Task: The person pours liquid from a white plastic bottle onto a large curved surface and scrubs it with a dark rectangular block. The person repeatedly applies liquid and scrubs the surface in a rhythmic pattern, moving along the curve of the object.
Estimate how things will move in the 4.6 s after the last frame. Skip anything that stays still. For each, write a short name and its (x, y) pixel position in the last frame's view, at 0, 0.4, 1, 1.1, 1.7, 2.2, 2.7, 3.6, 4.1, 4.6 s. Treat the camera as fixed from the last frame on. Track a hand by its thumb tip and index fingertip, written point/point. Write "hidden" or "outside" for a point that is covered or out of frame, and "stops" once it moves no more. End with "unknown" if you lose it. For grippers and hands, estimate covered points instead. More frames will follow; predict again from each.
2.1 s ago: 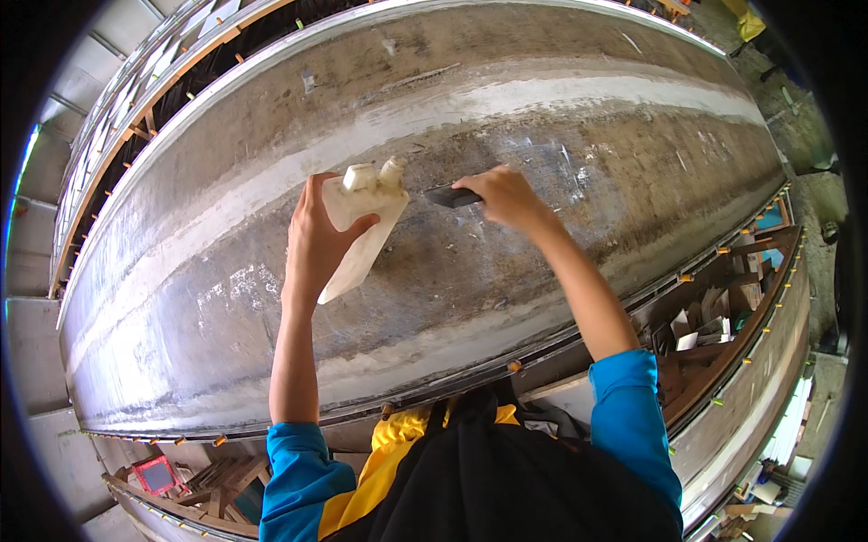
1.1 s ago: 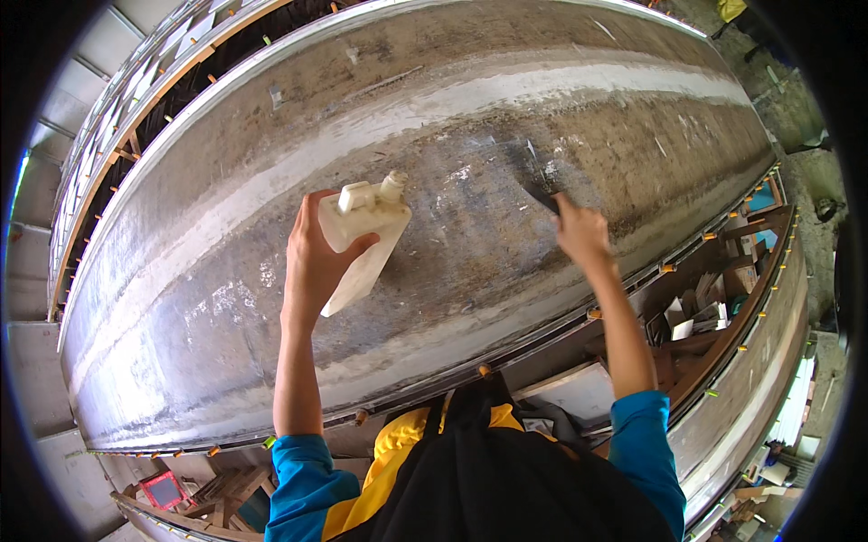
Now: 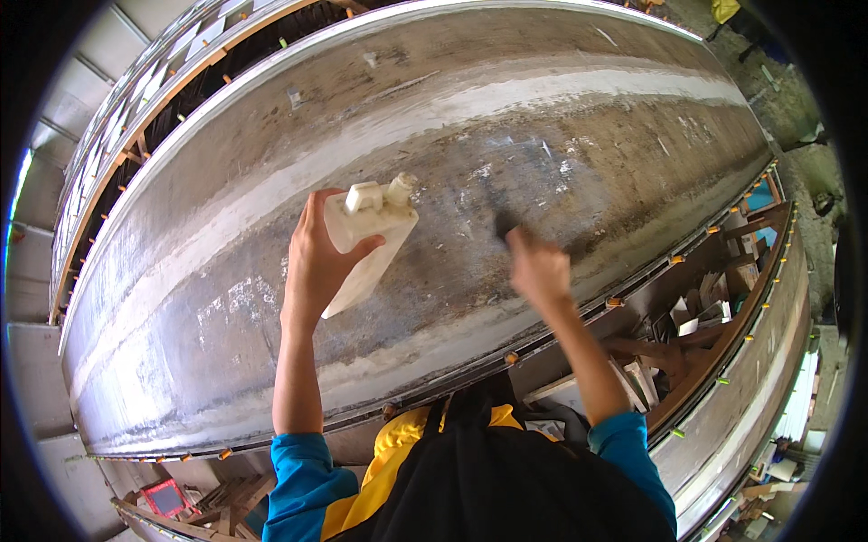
white plastic bottle: (369, 238) (335, 258) (408, 226) (419, 215) (466, 193) (433, 192) (429, 176) (503, 227) (557, 218) (526, 239)
dark rectangular scraper block: (507, 226) (508, 278) (606, 193) (609, 184) (554, 114) (527, 107) (602, 133) (565, 182) (604, 230) (639, 165)
left hand: (381, 239)/(341, 193) (349, 259)/(306, 216) (412, 235)/(381, 189) (421, 226)/(388, 183) (468, 193)/(415, 174) (441, 196)/(391, 168) (437, 183)/(390, 156) (507, 227)/(469, 208) (560, 224)/(538, 202) (554, 243)/(571, 212)
right hand: (519, 253)/(517, 238) (528, 291)/(517, 275) (602, 190)/(618, 165) (596, 179)/(614, 156) (557, 128)/(559, 108) (529, 120)/(525, 103) (589, 121)/(590, 111) (575, 177)/(573, 175) (612, 212)/(607, 213) (647, 169)/(645, 156)

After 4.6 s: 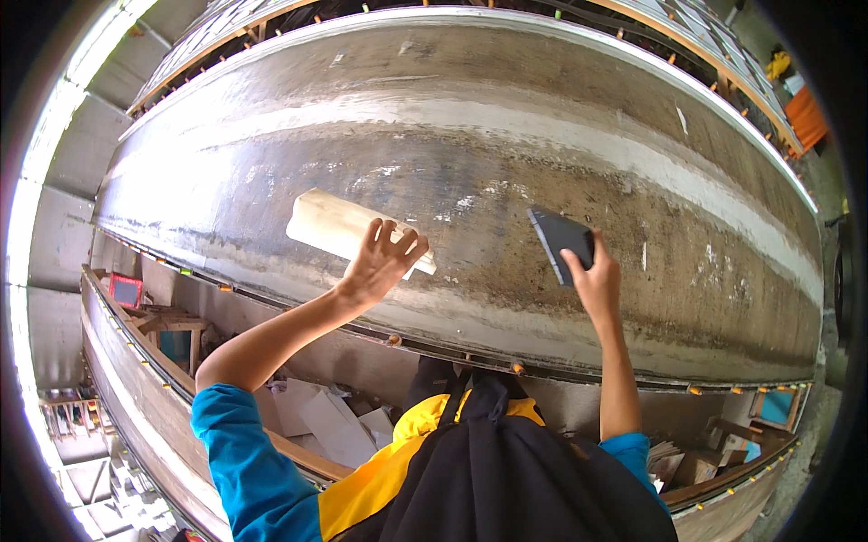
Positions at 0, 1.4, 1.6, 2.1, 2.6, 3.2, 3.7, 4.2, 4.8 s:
white plastic bottle: (350, 230) (479, 168) (447, 147) (346, 134) (312, 163) (325, 200) (353, 206) (332, 193) (334, 185)
dark rectangular scraper block: (562, 243) (613, 300) (589, 261) (580, 266) (415, 232) (426, 247) (495, 239) (470, 240) (550, 270)
left hand: (390, 254)/(418, 236) (509, 161)/(497, 117) (458, 134)/(442, 97) (339, 132)/(329, 105) (307, 165)/(288, 144) (293, 208)/(295, 177) (309, 212)/(327, 177) (299, 208)/(303, 172) (301, 206)/(303, 163)
right hand: (566, 252)/(581, 238) (620, 305)/(647, 295) (576, 273)/(587, 268) (582, 255)/(605, 251) (427, 253)/(418, 235) (448, 261)/(434, 249) (503, 260)/(506, 241) (471, 237)/(497, 220) (554, 256)/(583, 246)

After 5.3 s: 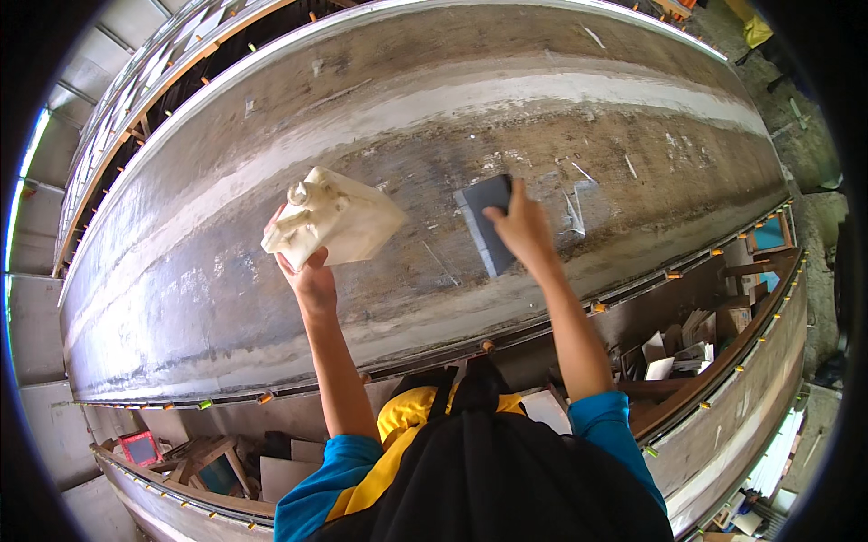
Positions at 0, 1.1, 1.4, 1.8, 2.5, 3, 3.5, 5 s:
white plastic bottle: (334, 218) (299, 271) (306, 262) (326, 243) (400, 206) (408, 197) (351, 196) (344, 235)
dark rectangular scraper block: (487, 222) (398, 259) (500, 179) (541, 144) (552, 132) (578, 116) (523, 104) (481, 197)
left hand: (319, 254)/(283, 212) (305, 302)/(248, 287) (312, 296)/(256, 277) (331, 274)/(280, 245) (402, 236)/(346, 196) (415, 228)/(352, 193) (354, 221)/(311, 191) (350, 259)/(297, 244)
right hand: (483, 213)/(502, 193) (395, 246)/(407, 212) (497, 163)/(509, 137) (539, 128)/(552, 102) (557, 118)/(578, 111) (575, 108)/(586, 85) (520, 116)/(523, 102) (474, 193)/(461, 180)

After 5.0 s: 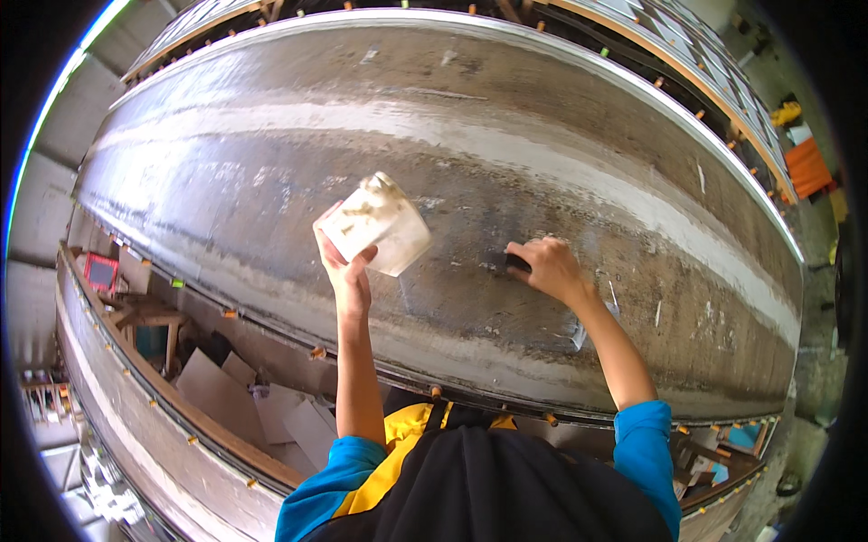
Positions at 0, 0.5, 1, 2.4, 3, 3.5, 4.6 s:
white plastic bottle: (378, 226) (291, 284) (402, 251) (405, 167) (435, 217) (458, 293) (478, 225)
dark rectangular scraper block: (515, 263) (404, 286) (545, 325) (574, 206) (567, 251) (561, 240) (578, 206)
left hand: (370, 251)/(335, 207) (302, 302)/(258, 288) (401, 278)/(355, 235) (400, 185)/(376, 144) (437, 239)/(394, 194) (467, 323)/(409, 277) (482, 250)/(440, 201)
right hand: (512, 255)/(508, 238) (412, 287)/(396, 280) (559, 330)/(561, 312) (574, 217)/(584, 198) (578, 256)/(568, 242) (574, 245)/(561, 245) (580, 206)/(571, 196)

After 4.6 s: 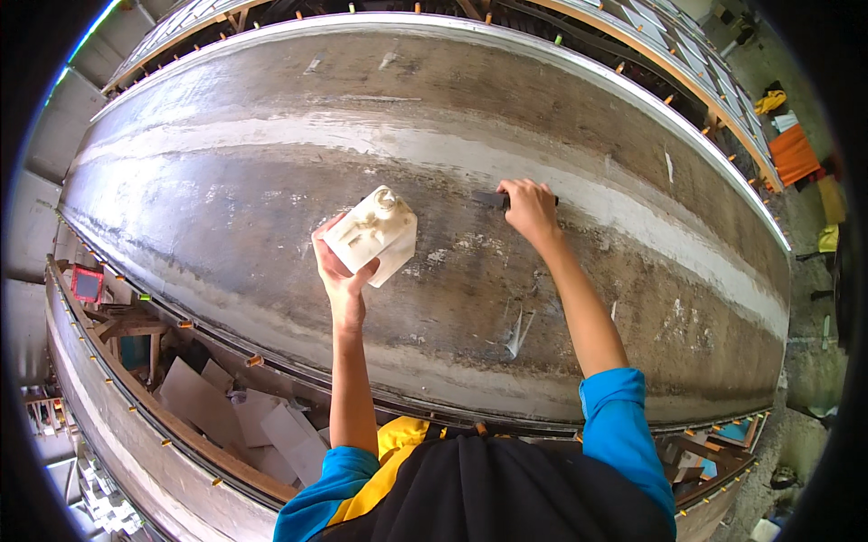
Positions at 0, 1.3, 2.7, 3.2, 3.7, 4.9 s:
white plastic bottle: (374, 236) (425, 404) (431, 377) (449, 352) (444, 373) (511, 356)
dark rectangular scraper block: (510, 202) (532, 342) (517, 309) (548, 251) (587, 309) (547, 211)
left hand: (376, 262)/(339, 216) (448, 418)/(378, 417) (453, 396)/(379, 383) (470, 378)/(393, 353) (467, 400)/(394, 374) (523, 379)/(464, 359)
right hand: (513, 202)/(501, 193) (536, 350)/(528, 351) (521, 309)/(517, 315) (549, 250)/(543, 259) (591, 294)/(585, 297) (548, 214)/(539, 209)

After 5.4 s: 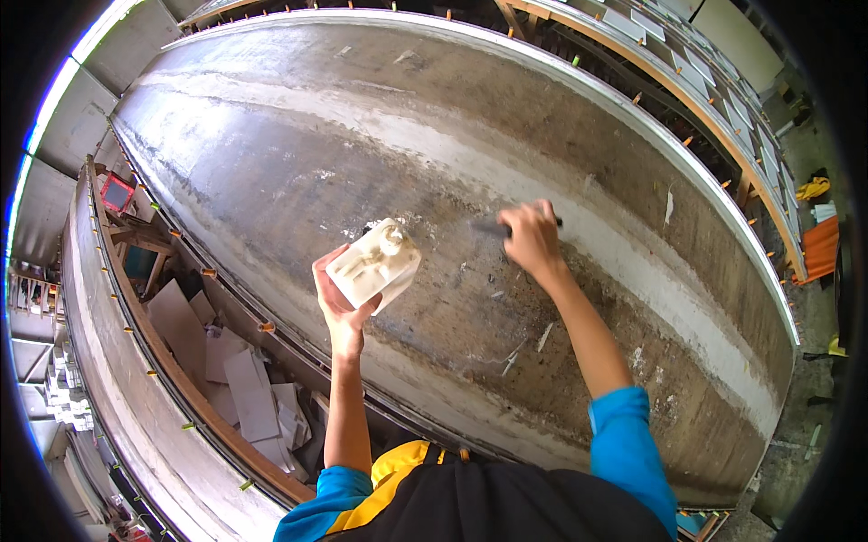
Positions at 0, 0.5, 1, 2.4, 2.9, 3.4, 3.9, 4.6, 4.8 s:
white plastic bottle: (376, 266) (370, 309) (388, 383) (373, 266) (383, 309) (405, 360) (412, 378) (467, 273) (498, 227)
dark rectangular scraper block: (507, 228) (531, 338) (519, 365) (515, 286) (499, 264) (483, 327) (515, 354) (639, 389) (645, 408)
left hand: (379, 297)/(343, 246) (380, 341)/(329, 292) (404, 410)/(339, 363) (375, 301)/(336, 250) (392, 340)/(344, 289) (412, 390)/(361, 345) (417, 400)/(375, 373) (503, 297)/(537, 285) (535, 266)/(558, 268)
right hand: (509, 232)/(498, 227) (529, 351)/(522, 346) (514, 369)/(511, 367) (526, 287)/(517, 278) (494, 266)/(486, 261) (488, 333)/(481, 327) (512, 365)/(506, 364) (636, 405)/(647, 387) (640, 421)/(651, 412)

